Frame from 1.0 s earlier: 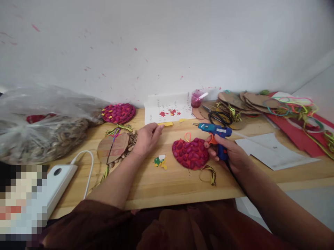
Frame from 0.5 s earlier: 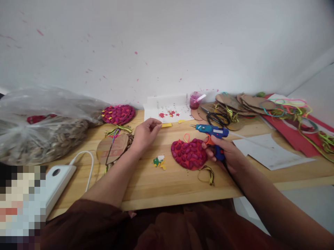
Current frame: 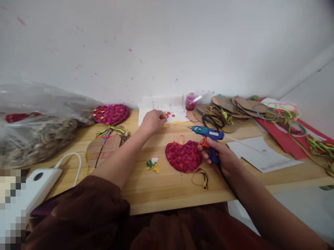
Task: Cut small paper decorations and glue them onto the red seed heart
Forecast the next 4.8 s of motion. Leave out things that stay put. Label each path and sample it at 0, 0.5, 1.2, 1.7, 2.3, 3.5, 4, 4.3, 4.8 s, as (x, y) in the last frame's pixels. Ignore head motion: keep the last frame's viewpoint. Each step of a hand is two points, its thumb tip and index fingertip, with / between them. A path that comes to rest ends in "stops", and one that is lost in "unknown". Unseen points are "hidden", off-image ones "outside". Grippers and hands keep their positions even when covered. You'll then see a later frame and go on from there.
blue hot glue gun: (211, 134) (212, 133) (212, 134) (211, 134) (211, 134) (205, 141) (203, 145) (197, 152) (195, 155)
small yellow paper star: (178, 122) hidden hidden hidden (178, 113) (166, 143) (164, 141) (164, 144) (164, 144)
left hand: (164, 120)/(164, 122) (174, 120)/(176, 119) (177, 122)/(177, 121) (175, 119)/(175, 118) (177, 117)/(177, 115) (169, 142)/(167, 141) (165, 142)/(165, 142) (167, 144)/(166, 145) (168, 144)/(167, 146)
right hand: (206, 138)/(201, 143) (206, 138)/(201, 143) (206, 138)/(202, 143) (205, 138)/(201, 144) (206, 138)/(201, 143) (197, 149)/(197, 158) (195, 153)/(199, 163) (191, 162)/(189, 163) (189, 165)/(186, 162)

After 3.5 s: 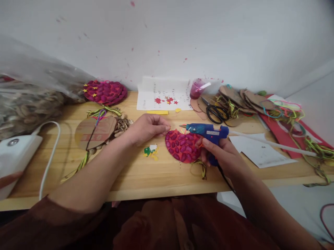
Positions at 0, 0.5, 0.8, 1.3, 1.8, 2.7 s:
blue hot glue gun: (212, 132) (209, 136) (201, 143) (199, 146) (198, 146) (203, 145)
right hand: (202, 140)/(199, 149) (199, 144)/(201, 155) (194, 153)/(190, 154) (192, 156)/(187, 152) (191, 156)/(186, 149) (194, 156)/(195, 162)

